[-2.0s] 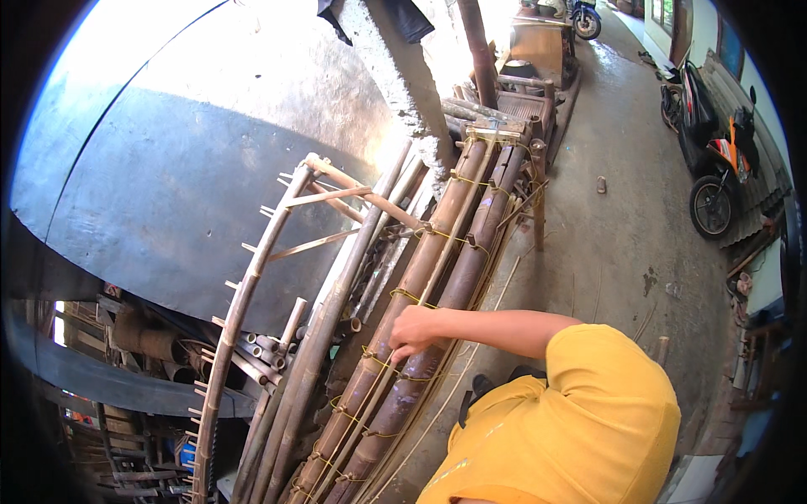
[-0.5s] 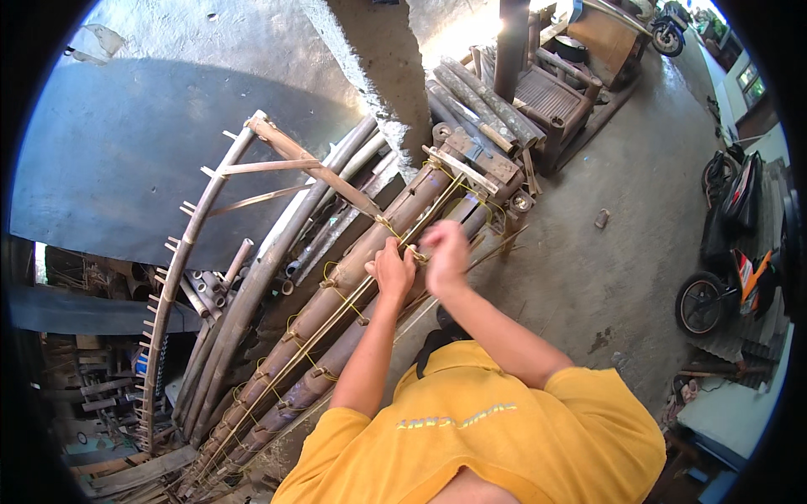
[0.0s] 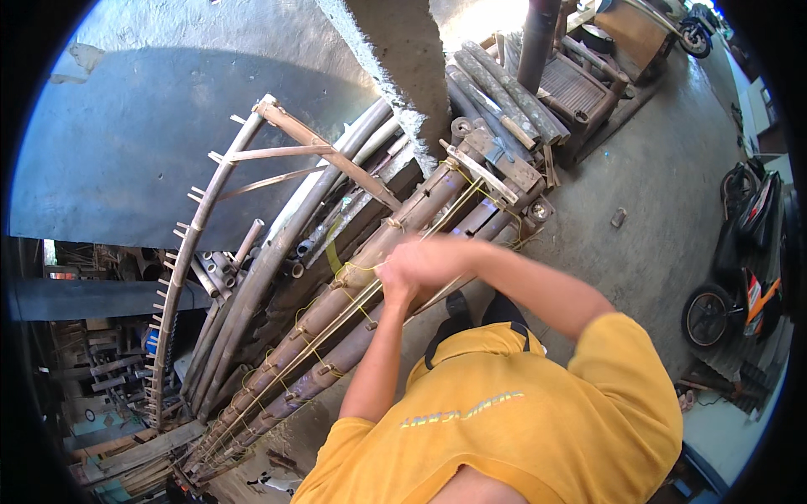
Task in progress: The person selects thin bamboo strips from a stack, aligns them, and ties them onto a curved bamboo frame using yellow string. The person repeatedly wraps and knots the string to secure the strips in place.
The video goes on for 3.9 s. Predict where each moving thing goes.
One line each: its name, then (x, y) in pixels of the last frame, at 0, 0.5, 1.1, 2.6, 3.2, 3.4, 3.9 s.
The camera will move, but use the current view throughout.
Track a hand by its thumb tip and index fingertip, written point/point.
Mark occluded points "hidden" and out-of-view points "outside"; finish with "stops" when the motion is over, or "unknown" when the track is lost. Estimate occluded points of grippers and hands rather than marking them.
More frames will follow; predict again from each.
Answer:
thin bamboo strip: (376, 285) (357, 279) stops
yellow string: (479, 186) (479, 186) (515, 209) (487, 193) stops
yellow string: (353, 265) (420, 246) stops
left hand: (413, 248)/(414, 248) (371, 187)/(375, 189) (477, 200)/(469, 196) (362, 306)/(358, 298) (361, 296)/(363, 292) (338, 268)/(346, 266) (300, 311)/(301, 304)
right hand: (392, 270)/(412, 278) (441, 326)/(455, 324) (536, 201)/(528, 195) (408, 310)/(397, 317) (360, 340)/(376, 334) (375, 360)/(391, 360) (349, 369)/(344, 366)

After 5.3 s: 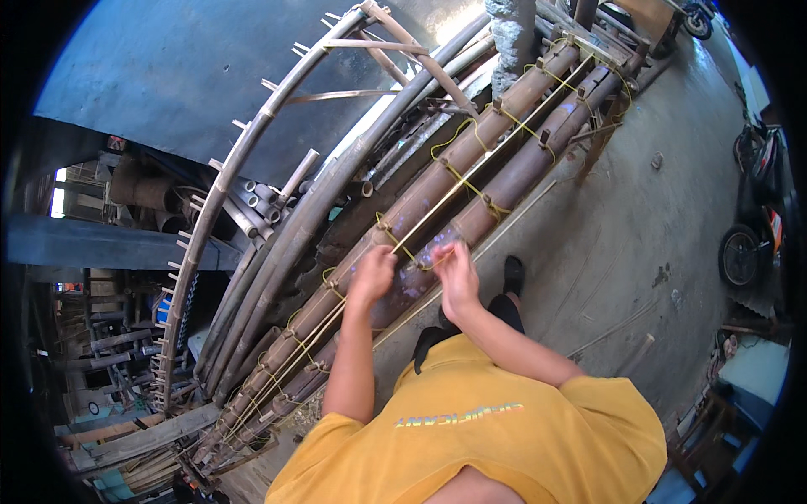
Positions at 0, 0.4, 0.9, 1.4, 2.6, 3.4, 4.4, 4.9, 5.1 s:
yellow string: (401, 246) (364, 264) (398, 252) (400, 246) stops
yellow string: (338, 292) (338, 292) (338, 292) (327, 311) (346, 299) stops
yellow string: hidden hidden hidden hidden (259, 383) (259, 383) (251, 397) (267, 400) (268, 389)
left hand: (392, 244)/(386, 238) (393, 242)/(394, 239) (358, 195)/(364, 196) (348, 297)/(344, 290) (289, 305)/(289, 297) (304, 335)/(309, 331) (284, 364)/(284, 355) (258, 358)/(267, 356) (256, 327)/(262, 323)
right hand: (443, 251)/(433, 258) (348, 218)/(361, 225) (416, 313)/(426, 312) (354, 305)/(345, 310) (337, 372)/(333, 372) (320, 399)/(334, 395) (242, 369)/(258, 359) (295, 415)/(308, 415) (297, 418)/(305, 416)

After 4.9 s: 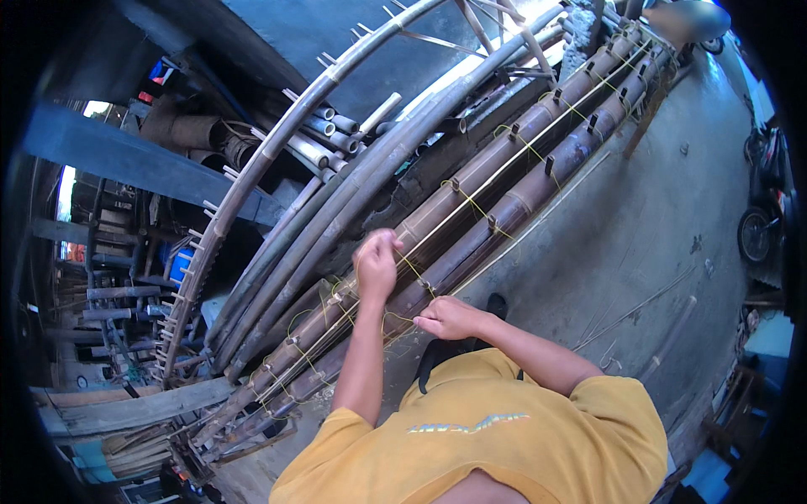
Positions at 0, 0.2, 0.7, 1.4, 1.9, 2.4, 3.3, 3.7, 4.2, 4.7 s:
yellow string: (343, 306) (344, 308) (347, 311) (357, 327) (351, 324) stops
yellow string: hidden hidden (300, 362) (300, 362) (300, 362) (274, 356) (310, 358) stops
yellow string: hidden hidden (278, 385) (278, 385) (278, 385) (278, 385) (278, 385) (233, 395) (293, 386) (297, 373)
left hand: (384, 231)/(391, 234) (367, 209)/(370, 211) (357, 314)/(351, 309) (333, 295)/(341, 295) (293, 293)/(291, 281) (313, 346)/(316, 337) (269, 326)/(270, 317) (288, 381)/(286, 374) (282, 371)/(289, 370) (249, 349)/(252, 344)
right hand: (422, 322)/(437, 325) (419, 331)/(429, 330) (346, 336)/(341, 343) (367, 378)/(383, 377) (336, 409)/(333, 398) (271, 337)/(289, 332) (312, 416)/(313, 415) (239, 396)/(252, 396) (303, 425)/(313, 422) (292, 435)/(295, 429)

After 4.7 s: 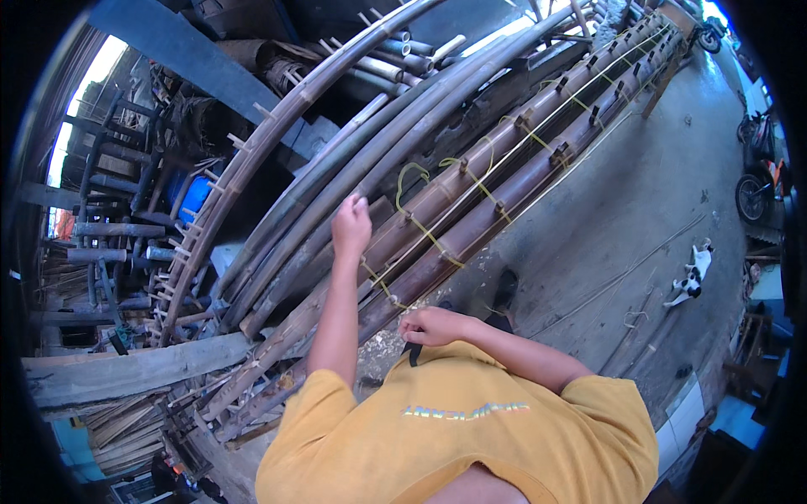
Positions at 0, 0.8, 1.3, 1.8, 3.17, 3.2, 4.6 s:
thin bamboo strip: hidden hidden hidden hidden (687, 131) (688, 113) (659, 32)
yellow string: (382, 285) (326, 311) (392, 283) hidden hidden hidden hidden
left hand: (357, 205)/(356, 203) (374, 280)/(379, 281) (356, 221)/(353, 219) (593, 244)/(592, 239) (648, 182)/(643, 175) (652, 170)/(646, 163) (659, 36)/(654, 31)
right hand: (409, 338)/(409, 332) (363, 315)/(378, 318) (436, 283)/(440, 304) (588, 275)/(581, 277) (688, 162)/(679, 161) (682, 145)/(674, 145) (689, 93)/(684, 94)

